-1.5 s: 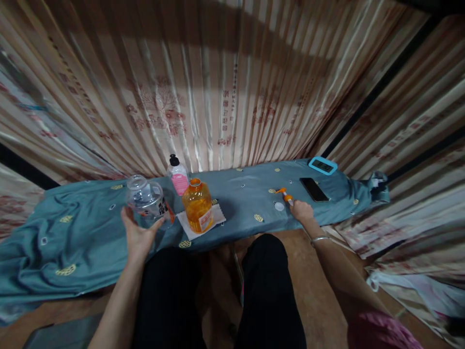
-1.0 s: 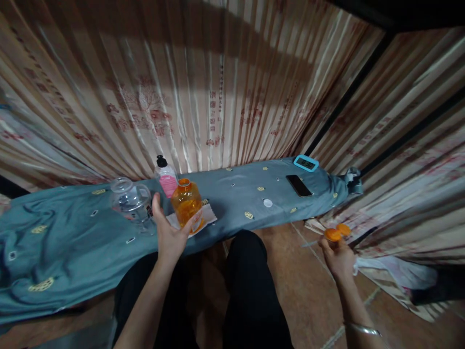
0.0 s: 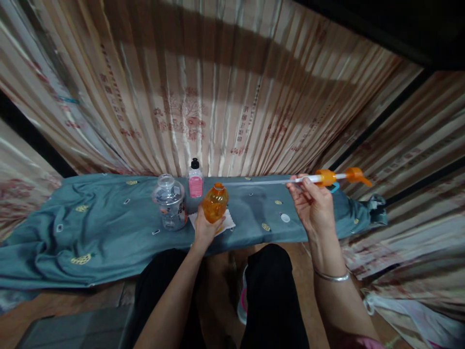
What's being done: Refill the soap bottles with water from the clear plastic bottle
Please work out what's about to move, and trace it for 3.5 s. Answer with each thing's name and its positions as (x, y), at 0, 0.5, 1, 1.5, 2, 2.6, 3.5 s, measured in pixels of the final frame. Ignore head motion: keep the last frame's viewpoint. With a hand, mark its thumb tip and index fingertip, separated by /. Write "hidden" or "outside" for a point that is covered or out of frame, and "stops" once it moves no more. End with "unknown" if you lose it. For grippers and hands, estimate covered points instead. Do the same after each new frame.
orange pump dispenser head with tube: (325, 178) (276, 157) (257, 140) (224, 177) stops
right hand: (304, 178)/(300, 178) (250, 167)/(249, 168) (221, 168)/(232, 172) (215, 184)/(218, 182) (219, 193)/(221, 179) (216, 192)/(214, 187) (218, 196)/(214, 188)

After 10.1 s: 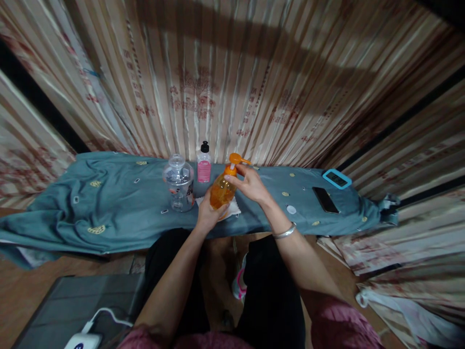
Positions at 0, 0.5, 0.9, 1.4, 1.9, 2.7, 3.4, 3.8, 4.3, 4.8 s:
white paper tissue: (230, 209) (230, 209) (230, 209) (230, 209) (230, 209) (227, 211) (248, 196) (234, 187) (236, 183) (238, 180)
right hand: (221, 174)/(224, 171) (219, 175)/(224, 170) (219, 174)/(226, 175) (219, 172)/(226, 173) (226, 182)/(232, 169) (227, 209)/(230, 204) (251, 190)/(249, 188) (235, 174)/(232, 170) unknown

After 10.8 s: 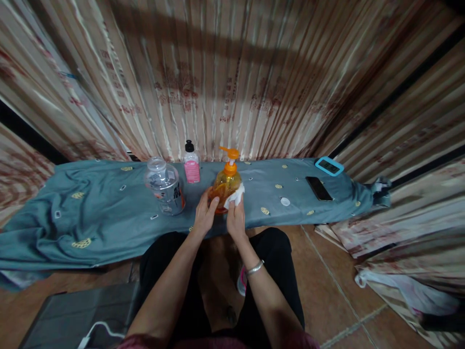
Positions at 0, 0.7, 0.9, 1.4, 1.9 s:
white paper tissue: (235, 197) (233, 200) (237, 187) (235, 198) (227, 209)
left hand: (217, 197)/(213, 188) (226, 199)/(217, 189) (229, 198)/(217, 186) (232, 198)/(222, 187) (228, 200)/(216, 186)
right hand: (223, 199)/(232, 188) (220, 207)/(226, 197) (228, 192)/(233, 185) (231, 187)/(231, 185) (220, 201)/(218, 199)

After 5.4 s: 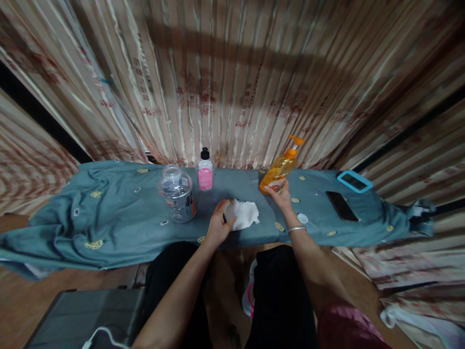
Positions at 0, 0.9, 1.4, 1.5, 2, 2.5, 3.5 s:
pink soap bottle with black cap: (206, 173) (206, 173) (206, 173) (206, 173) (206, 173) (206, 173) (228, 182)
left hand: (233, 217)/(231, 201) (225, 220)/(227, 205) (213, 226)/(208, 208) (208, 229)/(201, 209) (203, 229)/(193, 210) (218, 215)/(209, 195) (228, 201)/(203, 181)

